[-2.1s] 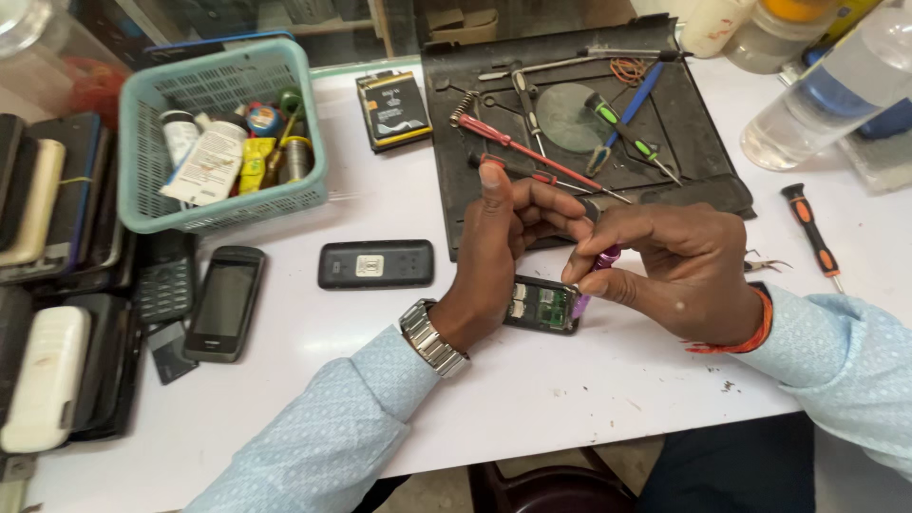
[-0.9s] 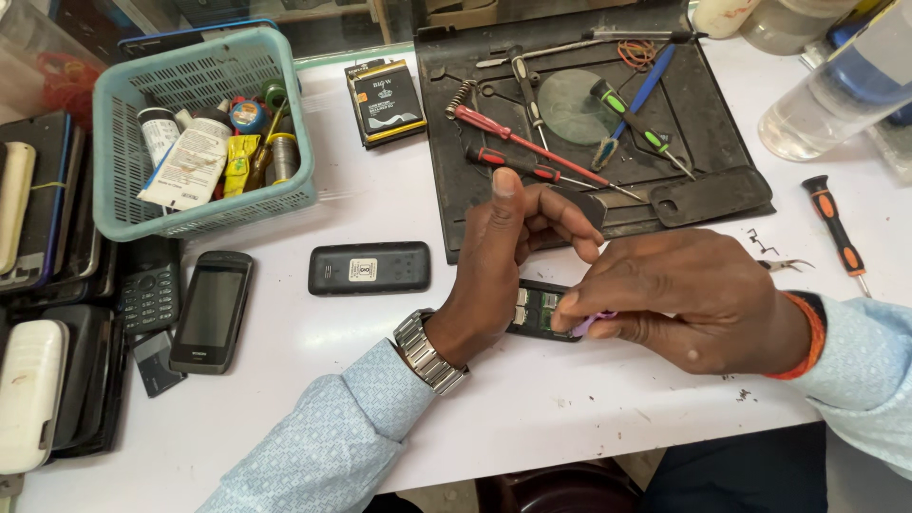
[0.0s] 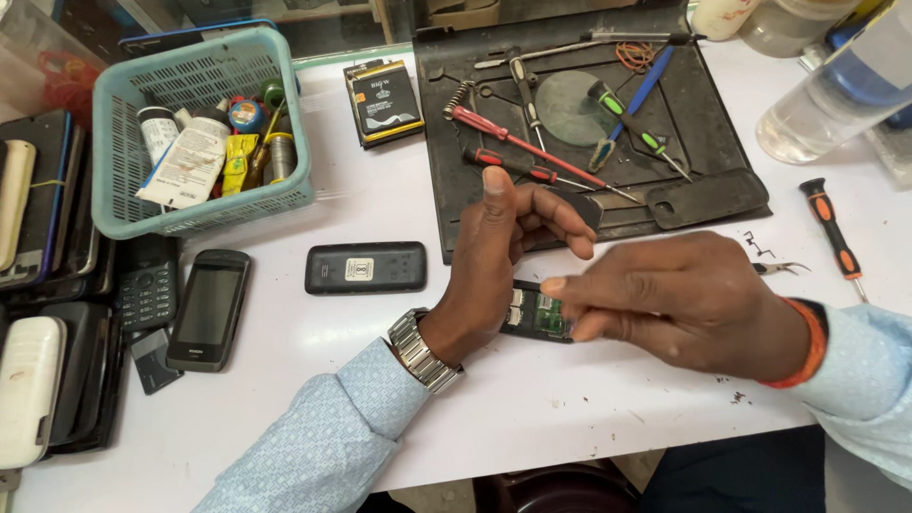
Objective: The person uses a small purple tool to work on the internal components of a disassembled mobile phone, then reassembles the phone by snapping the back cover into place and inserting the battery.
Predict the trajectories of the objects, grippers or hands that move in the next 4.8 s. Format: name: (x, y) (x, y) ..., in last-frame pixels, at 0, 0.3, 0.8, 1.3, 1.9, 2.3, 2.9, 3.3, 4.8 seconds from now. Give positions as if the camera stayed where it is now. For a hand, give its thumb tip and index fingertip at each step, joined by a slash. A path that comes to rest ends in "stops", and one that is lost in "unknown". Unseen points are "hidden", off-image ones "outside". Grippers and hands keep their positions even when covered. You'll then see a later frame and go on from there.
purple screwdriver: (574, 323) (585, 310) (580, 312) (570, 329) (611, 335) (586, 319) (588, 320) hidden (577, 330)
left hand: (483, 178)/(571, 234) (478, 175)/(568, 231) (467, 170)/(565, 227) stops
right hand: (584, 335)/(543, 283) (584, 326)/(566, 294) (588, 324)/(561, 288) (581, 354)/(542, 309) (589, 376)/(578, 330) (594, 327)/(583, 305) (579, 334)/(581, 304) (581, 342)/(588, 331) (580, 344)/(547, 299)

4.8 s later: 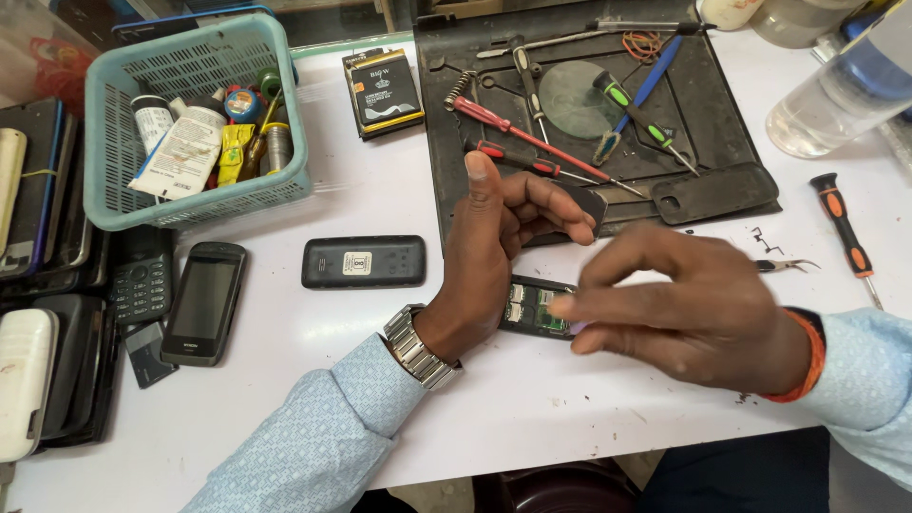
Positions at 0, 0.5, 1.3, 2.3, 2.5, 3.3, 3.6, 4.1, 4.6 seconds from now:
purple screwdriver: (579, 328) (587, 318) (603, 299) (609, 258) (607, 256) (600, 255) (604, 242) (609, 229) (596, 264)
left hand: (466, 162)/(570, 219) (464, 163)/(568, 219) (455, 161)/(565, 219) (445, 169)/(563, 206) (444, 169)/(561, 206) (448, 168)/(564, 203) (447, 166)/(561, 201) (441, 166)/(553, 191) (436, 171)/(549, 192)
right hand: (581, 341)/(548, 296) (581, 350)/(580, 313) (617, 303)/(595, 279) (637, 240)/(615, 216) (631, 240)/(612, 219) (616, 240)/(606, 209) (619, 217)/(622, 188) (619, 197)/(624, 169) (594, 267)/(595, 232)

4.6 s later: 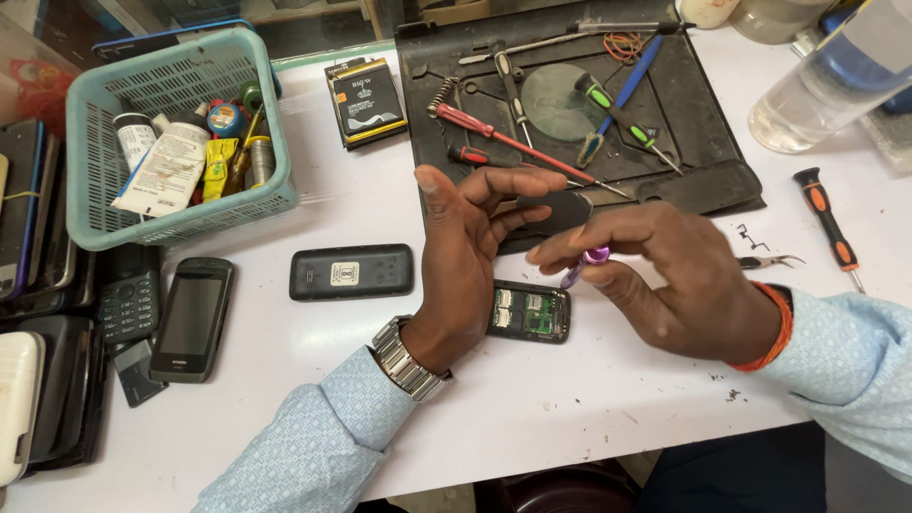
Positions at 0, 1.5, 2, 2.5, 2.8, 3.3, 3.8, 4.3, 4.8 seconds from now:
purple screwdriver: (583, 266) (610, 291) (613, 307) (579, 329) (554, 323) (567, 334) (530, 325) (517, 331) (519, 329)
left hand: (420, 179)/(536, 195) (422, 144)/(553, 156) (449, 151)/(583, 165) (450, 157)/(569, 184) (442, 167)/(565, 188) (449, 158)/(568, 185) (440, 162)/(562, 180) (440, 159)/(561, 178) (436, 164)/(553, 189)
right hand: (581, 270)/(581, 235) (628, 293)/(637, 239) (637, 299)/(650, 252) (604, 350)/(581, 289) (577, 333)/(562, 279) (591, 346)/(575, 299) (541, 330)/(524, 288) (545, 342)/(522, 311) (555, 334)/(532, 303)

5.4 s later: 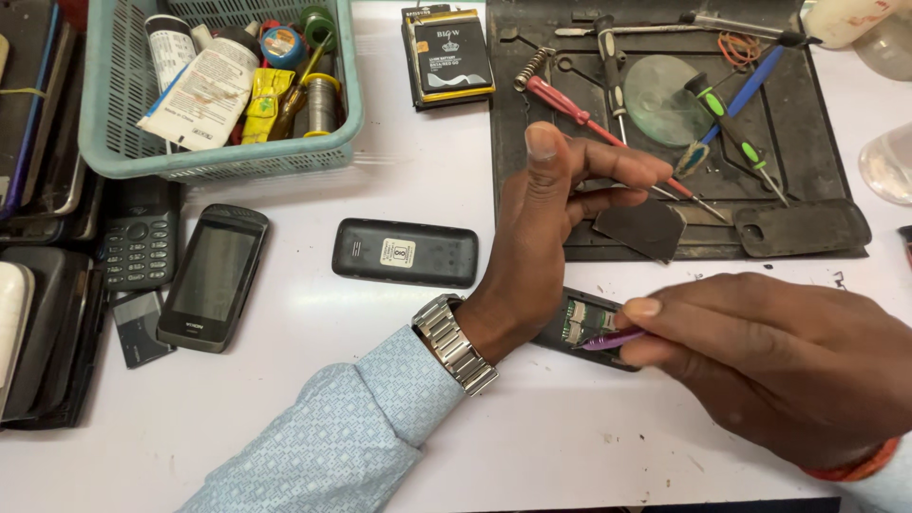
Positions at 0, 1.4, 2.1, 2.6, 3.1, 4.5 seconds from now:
right hand: (643, 350)/(660, 298) (629, 382)/(635, 314) (639, 352)/(623, 310) (632, 343)/(653, 310) (638, 333)/(615, 285) (635, 381)/(669, 324)

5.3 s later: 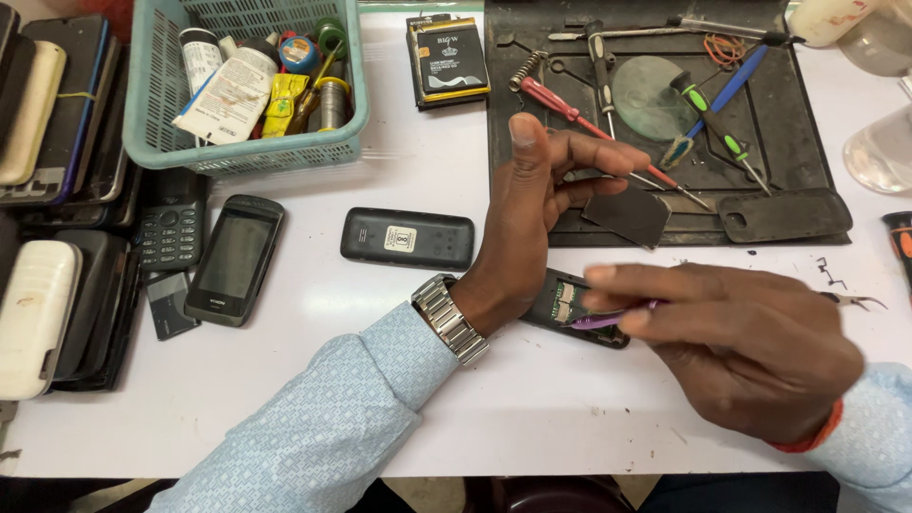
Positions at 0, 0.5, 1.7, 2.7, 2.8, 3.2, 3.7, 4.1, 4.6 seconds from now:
purple screwdriver: (607, 319) (602, 323) (684, 239) (655, 288) (662, 310) (669, 314) (650, 317) (664, 299) (634, 279)
opened black phone with exposed circuit board: (573, 306) (574, 307) (578, 307) (582, 301) (582, 295) (581, 288) (581, 286) (581, 284) (578, 302)
left hand: (514, 129)/(620, 174) (515, 129)/(619, 173) (510, 132)/(616, 176) (504, 170)/(615, 220) (503, 174)/(620, 224) (506, 174)/(623, 223) (509, 168)/(625, 222) (507, 166)/(624, 220) (497, 167)/(610, 215)
right hand: (630, 314)/(644, 298) (620, 320)/(631, 280) (709, 230)/(727, 186) (680, 290)/(690, 247) (675, 303)/(656, 281) (704, 307)/(691, 281) (685, 316)/(683, 271) (676, 303)/(685, 248) (617, 312)/(600, 284)

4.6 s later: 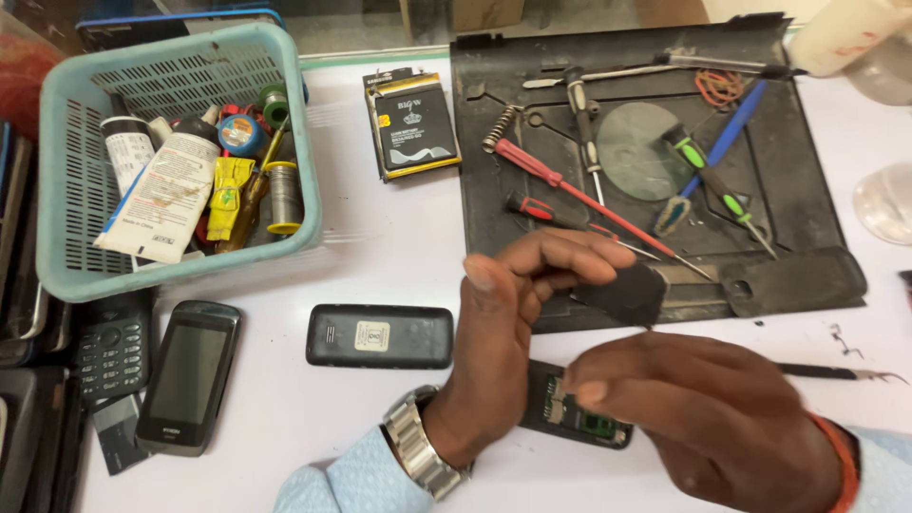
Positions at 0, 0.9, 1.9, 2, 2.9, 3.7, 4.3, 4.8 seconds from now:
purple screwdriver: (631, 350) (568, 319) (581, 322) (584, 324) (566, 314) (604, 316) (593, 302) (585, 313)
opened black phone with exposed circuit board: (570, 406) (556, 361) (569, 360) (573, 369) (561, 355) (566, 373) (580, 375) (567, 378)
left hand: (469, 266)/(600, 286) (448, 171)/(574, 199) (515, 207)/(596, 239) (498, 244)/(579, 228) (535, 298)/(559, 261) (570, 332)/(566, 327) (583, 333)/(592, 293) (584, 335)/(569, 328)
right hand: (614, 397)/(593, 377) (552, 303)/(549, 261) (575, 307)/(552, 273) (581, 311)/(556, 281) (569, 324)/(521, 269) (553, 362)/(575, 293) (579, 342)/(560, 310) (558, 352)/(588, 319)

